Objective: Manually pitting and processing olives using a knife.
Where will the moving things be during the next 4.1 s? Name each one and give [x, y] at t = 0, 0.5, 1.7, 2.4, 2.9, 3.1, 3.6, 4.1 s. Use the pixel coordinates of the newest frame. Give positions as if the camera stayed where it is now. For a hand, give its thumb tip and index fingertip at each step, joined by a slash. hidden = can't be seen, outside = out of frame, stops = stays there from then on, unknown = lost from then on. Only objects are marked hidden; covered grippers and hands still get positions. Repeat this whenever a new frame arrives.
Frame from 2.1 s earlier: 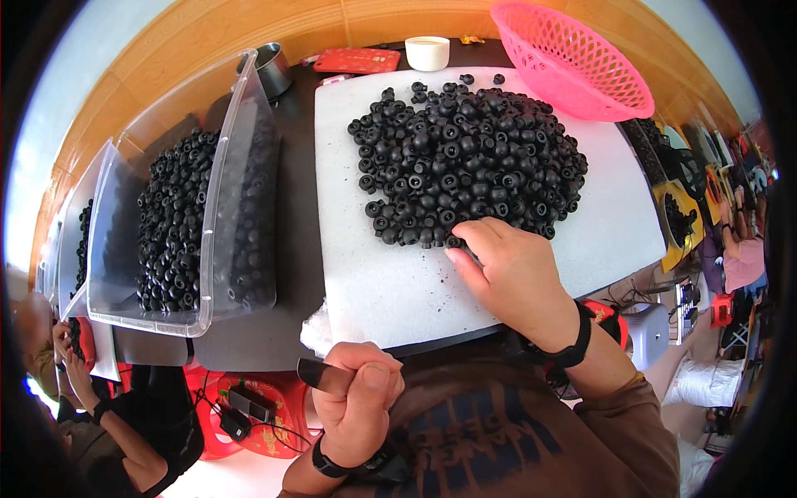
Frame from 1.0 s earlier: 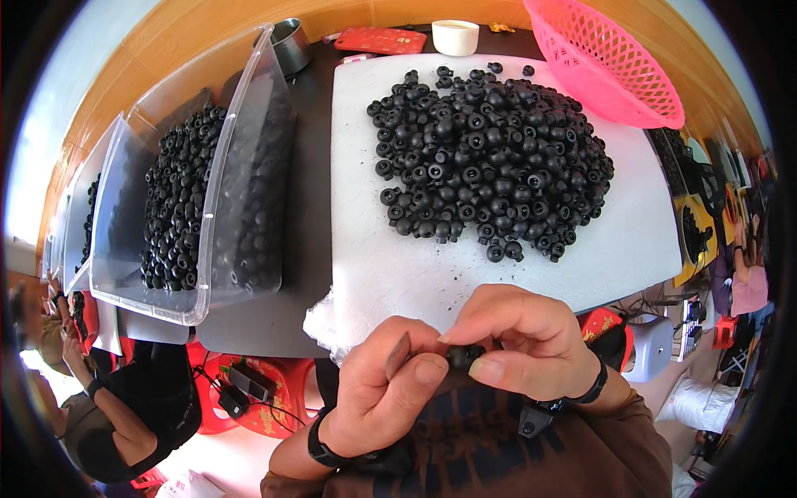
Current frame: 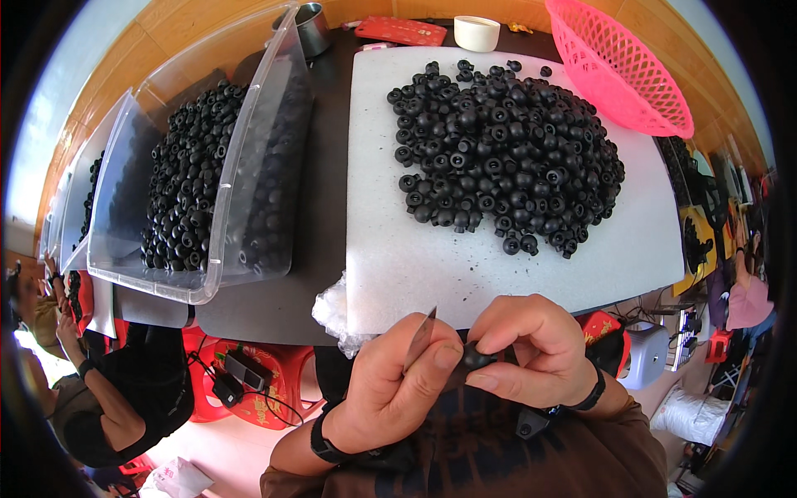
small steel knife: [420, 341] [458, 377] [467, 321] [500, 399] [502, 385] [502, 384] [470, 343] [458, 369]
black olive-like ball: [477, 356] [492, 350] [487, 429] [512, 354] [509, 361] [510, 361] [516, 394] [500, 369]
left hand: [451, 346]/[451, 349] [464, 356]/[462, 345] [457, 334]/[458, 321] [483, 376]/[483, 354] [478, 370]/[475, 346] [481, 370]/[477, 348] [458, 346]/[458, 329] [487, 366]/[481, 364]
right hand: [472, 381]/[483, 349] [485, 378]/[496, 340] [489, 440]/[493, 416] [512, 379]/[528, 341] [511, 383]/[523, 352] [515, 382]/[524, 352] [515, 414]/[525, 388] [496, 387]/[506, 359]

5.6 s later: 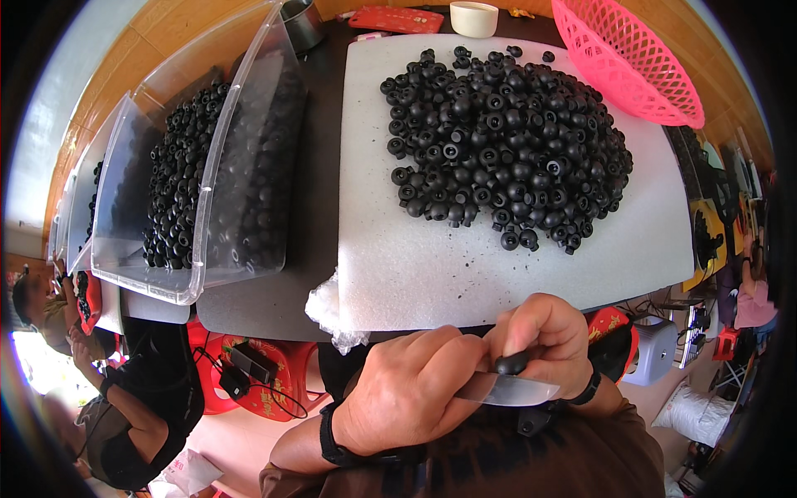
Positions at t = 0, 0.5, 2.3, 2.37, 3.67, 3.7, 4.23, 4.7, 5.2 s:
small steel knife: [503, 390] [502, 392] [277, 375] [270, 365] [393, 351] [392, 351] [399, 350] [426, 364] [433, 361]
black olive-like ball: [509, 240] [509, 240] hidden hidden hidden hidden [483, 323] [493, 352] [490, 349]
left hand: [477, 375]/[473, 355] [479, 371]/[473, 352] [317, 368]/[332, 374] [312, 360]/[330, 367] [424, 345]/[436, 344] [424, 345]/[436, 344] [432, 342]/[441, 338] [460, 354]/[466, 346] [464, 357]/[466, 351]
right hand: [515, 381]/[511, 340] [519, 383]/[505, 346] [219, 234]/[205, 165] [315, 232]/[306, 181] [481, 299]/[483, 283] [480, 300]/[482, 284] [490, 324]/[474, 305] [491, 379]/[493, 334] [487, 368]/[484, 335]

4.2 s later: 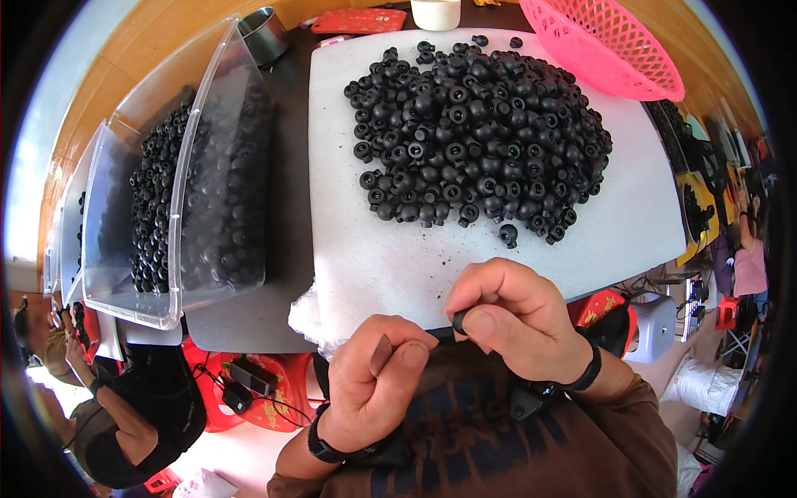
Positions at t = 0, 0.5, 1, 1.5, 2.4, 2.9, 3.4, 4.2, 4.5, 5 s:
small steel knife: [381, 355] [408, 368] [415, 364] [408, 357] [471, 369] [472, 359] [395, 345] [414, 335] [412, 335] [490, 377]
black olive-like ball: [462, 322] [475, 351] [473, 348] [466, 339] [473, 342] [475, 336] [479, 350] [472, 354] [471, 353] [479, 349]
left hand: [413, 344]/[423, 340] [442, 355]/[448, 346] [446, 358]/[448, 352] [437, 351]/[441, 349] [454, 349]/[446, 336] [446, 340]/[438, 324] [424, 343]/[431, 337] [447, 351]/[452, 351] [441, 346]/[449, 347] [455, 362]/[454, 313]
right hand: [468, 323]/[450, 305] [475, 379]/[472, 334] [471, 368]/[463, 335] [473, 359]/[455, 324] [483, 358]/[468, 324] [488, 355]/[475, 324] [489, 371]/[476, 339] [477, 368]/[467, 339] [477, 364]/[470, 336] [490, 375]/[489, 332]

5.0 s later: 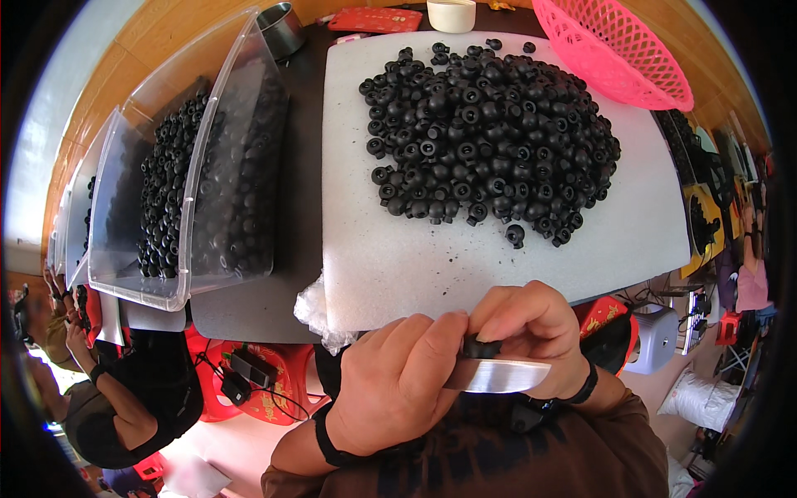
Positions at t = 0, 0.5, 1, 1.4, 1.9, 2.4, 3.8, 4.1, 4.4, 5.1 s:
small steel knife: [491, 376] [491, 369] [500, 381] [490, 378] [490, 386] [449, 335] [342, 330] [410, 383] [431, 384] [448, 383]
black olive-like ball: [481, 346] [484, 344] [494, 349] [487, 349] [486, 357] [486, 405] [397, 353] [385, 344] [389, 348] [408, 350]
left hand: [457, 359]/[458, 310] [462, 352]/[461, 311] [466, 355]/[466, 315] [455, 356]/[457, 318] [456, 361]/[457, 322] [441, 346]/[434, 314] [361, 357]/[376, 357] [386, 348]/[361, 319] [397, 345]/[368, 307] [407, 342]/[382, 302]
right hand: [491, 373]/[492, 330] [504, 365]/[504, 339] [508, 362]/[497, 324] [502, 363]/[484, 325] [502, 369]/[489, 340] [493, 414]/[488, 389] [413, 374]/[391, 337] [405, 360]/[384, 314] [411, 372]/[380, 314] [433, 373]/[405, 323]

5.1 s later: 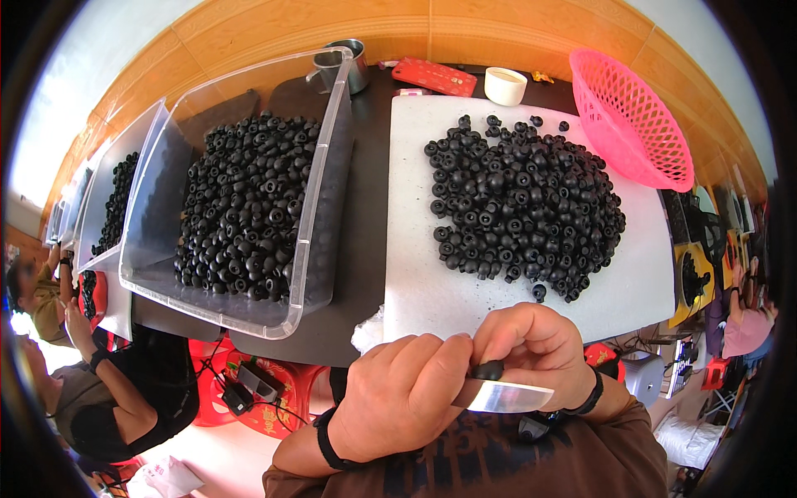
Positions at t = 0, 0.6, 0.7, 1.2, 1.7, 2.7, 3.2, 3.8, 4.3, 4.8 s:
small steel knife: [499, 396] [459, 318] [434, 291] [392, 282] [377, 290] [514, 333] [537, 360] stops
black olive-like ball: [488, 371] [508, 341] [490, 299] hidden hidden hidden hidden hidden hidden hidden
black olive-like ball: [539, 291] [539, 291] [539, 291] [539, 291] [539, 291] [527, 339] [528, 341] [521, 342] [528, 339] [527, 342]
left hand: [466, 368]/[461, 338] [438, 330]/[443, 313] [436, 317]/[440, 307] [418, 314]/[432, 311] [408, 316]/[418, 321] [510, 341]/[514, 322] [516, 351]/[519, 321] [513, 352]/[521, 320] [512, 348]/[522, 313] [503, 348]/[520, 317]
right hand: [502, 385]/[490, 353] [503, 365]/[511, 327] [494, 325]/[491, 278] [503, 299]/[503, 273] [542, 314]/[551, 298] [538, 343]/[539, 315] [526, 356]/[535, 323] [524, 366]/[534, 331] [528, 362]/[539, 327] [524, 368]/[538, 332]

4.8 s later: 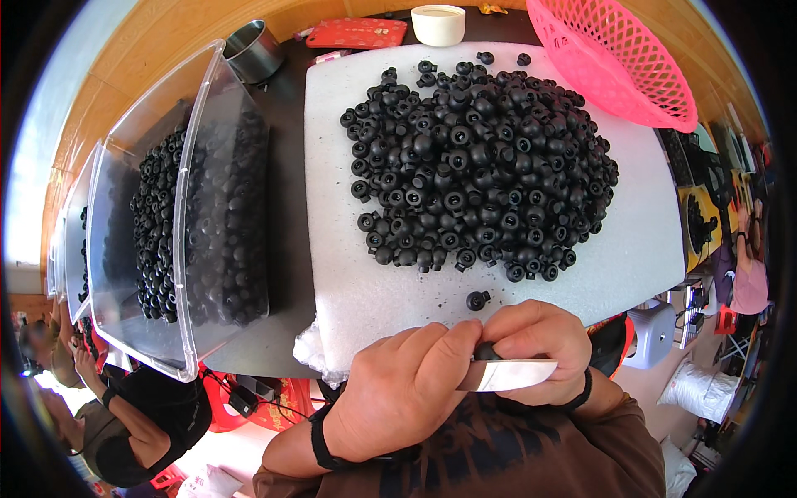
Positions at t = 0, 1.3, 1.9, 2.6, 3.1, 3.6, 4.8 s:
small steel knife: [502, 375] [413, 377] [352, 336] [298, 293] [337, 306] [402, 358] [466, 392]
black olive-like ball: [486, 352] [480, 373] [140, 385] hidden hidden hidden hidden
black olive-like ball: [477, 300] [477, 300] [476, 300] [474, 300] [462, 322] [453, 366] [461, 373]
left hand: [457, 358]/[472, 325] [453, 375]/[453, 370] [322, 322]/[345, 339] [335, 318]/[352, 332] [371, 327]/[381, 335] [429, 371]/[428, 365] [439, 383]/[433, 360]
right hand: [480, 387]/[493, 347] [471, 397]/[486, 378] [158, 401]/[136, 376] [486, 318]/[486, 296] [471, 341]/[470, 316] [446, 381]/[435, 347] [467, 391]/[466, 362]

